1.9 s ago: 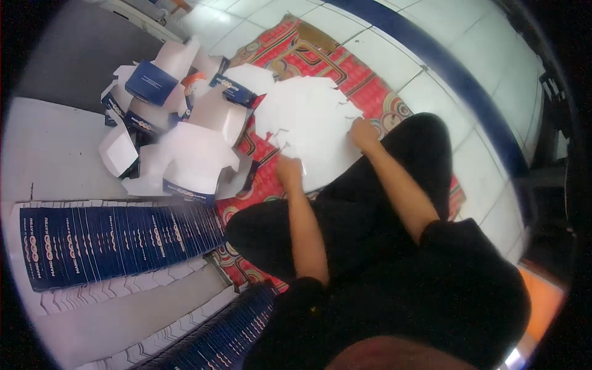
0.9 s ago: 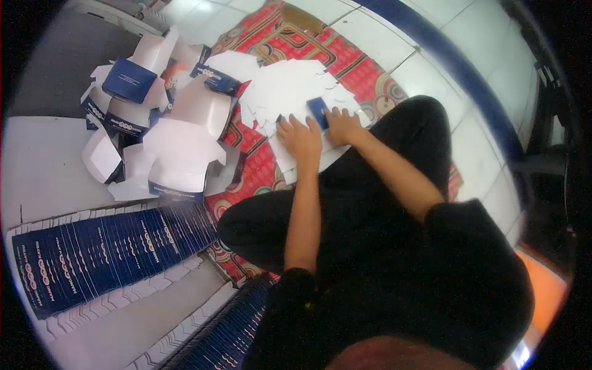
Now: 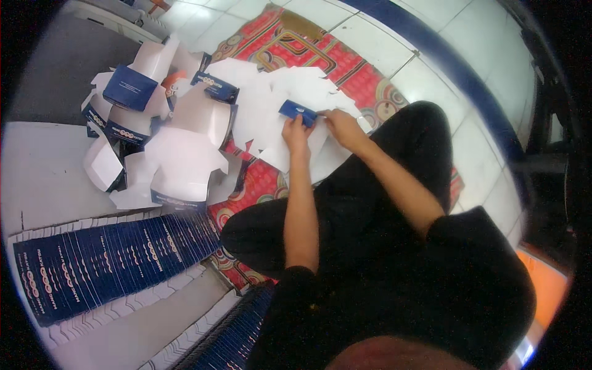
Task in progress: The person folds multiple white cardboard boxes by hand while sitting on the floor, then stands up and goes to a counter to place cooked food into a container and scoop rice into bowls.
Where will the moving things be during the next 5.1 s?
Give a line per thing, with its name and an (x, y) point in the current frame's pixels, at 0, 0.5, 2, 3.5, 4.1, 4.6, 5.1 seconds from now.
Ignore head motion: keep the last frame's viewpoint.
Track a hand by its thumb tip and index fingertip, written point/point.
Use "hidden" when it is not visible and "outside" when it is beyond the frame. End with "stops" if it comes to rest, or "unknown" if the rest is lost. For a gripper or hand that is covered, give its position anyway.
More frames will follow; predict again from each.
white and navy cardboard food box: (291, 116) (291, 114) (274, 99) (289, 103) (330, 108) (313, 115) (303, 117)
left hand: (300, 112)/(300, 111) (311, 114)/(311, 112) (279, 117)/(275, 115) (265, 118)/(265, 120) (305, 124)/(303, 126) (292, 130)/(290, 133) (289, 128)/(283, 130)
right hand: (327, 119)/(323, 111) (322, 118)/(325, 117) (332, 97)/(334, 90) (308, 139)/(308, 133) (310, 133)/(307, 121) (348, 88)/(355, 86) (336, 90)/(340, 85)

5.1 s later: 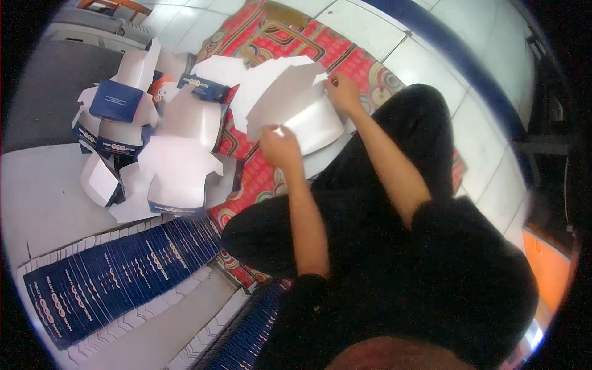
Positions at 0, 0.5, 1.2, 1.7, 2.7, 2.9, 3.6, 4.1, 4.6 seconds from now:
white and navy cardboard food box: (296, 109) (286, 114) (277, 113) (138, 146) (135, 183) stops
left hand: (282, 122)/(276, 125) (317, 113)/(318, 118) (299, 103)/(304, 104) (268, 114)/(256, 118) (295, 140)/(271, 144) (296, 139)/(271, 141) (265, 132)/(255, 126) (314, 127)/(285, 129) (313, 112)/(312, 119)
right hand: (327, 78)/(331, 73) (317, 98)/(320, 103) (314, 92)/(315, 90) (272, 56)/(265, 59) (344, 105)/(346, 103) (343, 107)/(346, 104) (335, 97)/(342, 87) (323, 124)/(324, 115) (337, 118)/(335, 106)

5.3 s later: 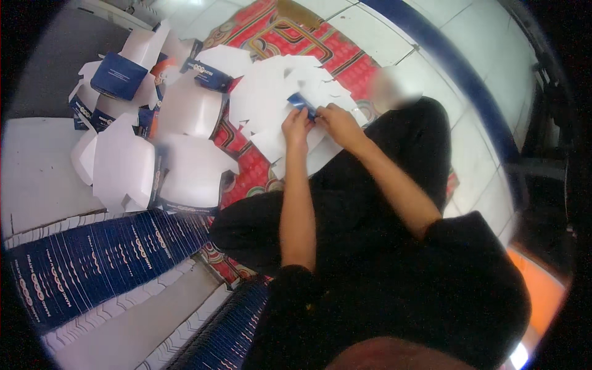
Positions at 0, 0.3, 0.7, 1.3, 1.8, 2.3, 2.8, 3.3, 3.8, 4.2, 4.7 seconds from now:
white and navy cardboard food box: (282, 106) (290, 106) (290, 101) (275, 91) (267, 89) (287, 81) (291, 92) (293, 90) (299, 93) (281, 92) (289, 103)
left hand: (304, 106)/(305, 106) (318, 111)/(321, 108) (268, 113)/(258, 111) (269, 107)/(271, 106) (269, 103)/(265, 105) (295, 100)/(289, 102) (260, 108)/(265, 110) (265, 114)/(266, 114) (279, 115)/(277, 118) (256, 125)/(253, 124) (287, 115)/(273, 113)
right hand: (320, 117)/(320, 112) (324, 111)/(326, 105) (334, 106)/(335, 102) (333, 91)/(333, 81) (297, 142)/(294, 131) (304, 122)/(311, 118) (308, 131)/(308, 125) (291, 130)/(288, 122) (286, 125)/(281, 114) (321, 72)/(329, 61) (321, 86)/(323, 88)

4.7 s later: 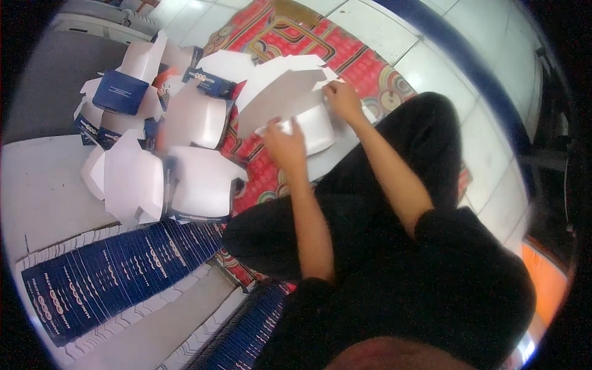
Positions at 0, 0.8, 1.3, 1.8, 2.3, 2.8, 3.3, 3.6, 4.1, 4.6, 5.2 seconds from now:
white and navy cardboard food box: (291, 109) (282, 119) (281, 123) (276, 126) (299, 95) (67, 121) (119, 102) stops
left hand: (292, 118)/(277, 117) (316, 110)/(319, 117) (312, 112)/(320, 114) (303, 108)/(310, 111) (276, 109)/(276, 107) (284, 118)/(267, 121) (296, 130)/(269, 132) (291, 135)/(273, 133) (278, 127)/(269, 124) (278, 133)/(266, 123) (319, 120)/(291, 127)
right hand: (325, 85)/(328, 87) (317, 105)/(321, 104) (314, 106)/(319, 105) (308, 106)/(314, 105) (331, 85)/(329, 76) (283, 71)/(291, 50) (339, 106)/(352, 94) (348, 105)/(354, 100) (353, 95)/(354, 80) (349, 89)/(348, 79) (325, 123)/(330, 113)

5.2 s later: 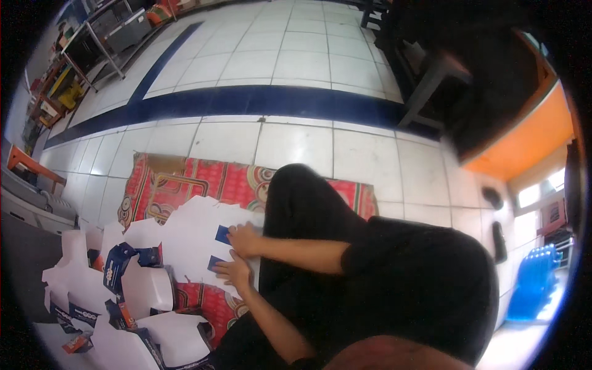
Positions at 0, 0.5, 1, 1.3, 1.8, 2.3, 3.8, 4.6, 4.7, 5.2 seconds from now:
white and navy cardboard food box: (205, 245) (207, 246) (208, 252) (204, 250) (197, 254) (198, 254) (177, 250) (182, 241) (186, 234) (200, 238)
left hand: (230, 247)/(216, 263) (223, 242)/(221, 244) (218, 246)/(221, 245) (215, 240)/(218, 238) (218, 239)/(219, 235) (218, 239)/(219, 234) (192, 254)/(191, 257) (204, 245)/(202, 247) (207, 243)/(206, 244) (189, 264)/(197, 260)
right hand: (235, 246)/(234, 235) (233, 240)/(231, 236) (241, 235)/(238, 224) (234, 231)/(237, 227) (230, 241)/(226, 237) (230, 240)/(225, 237) (213, 245)/(204, 229) (220, 250)/(223, 244) (220, 249)/(222, 243) (232, 258)/(230, 253)

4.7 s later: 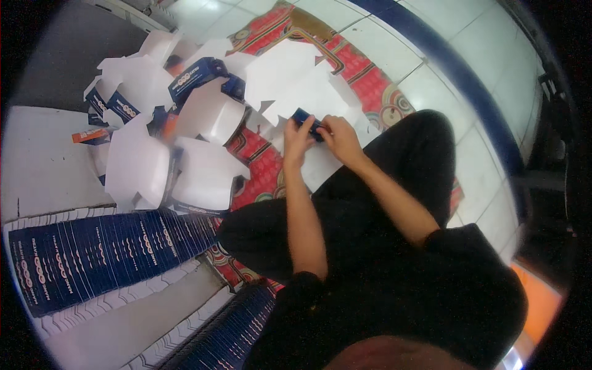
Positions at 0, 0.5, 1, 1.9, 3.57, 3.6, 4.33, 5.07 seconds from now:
white and navy cardboard food box: (301, 91) (307, 104) (319, 102) (319, 111) (288, 124) (299, 117) (319, 89) (340, 93)
left hand: (311, 113)/(308, 113) (275, 119)/(282, 121) (292, 121)/(291, 121) (300, 128)/(294, 124) (323, 115)/(322, 112) (331, 112)/(330, 109) (280, 116)/(284, 111) (284, 113)/(283, 111)
right hand: (320, 128)/(326, 124) (320, 143)/(322, 138) (310, 137)/(312, 134) (352, 85)/(356, 88) (321, 111)/(321, 104) (329, 107)/(328, 99) (355, 90)/(351, 88) (341, 96)/(339, 95)

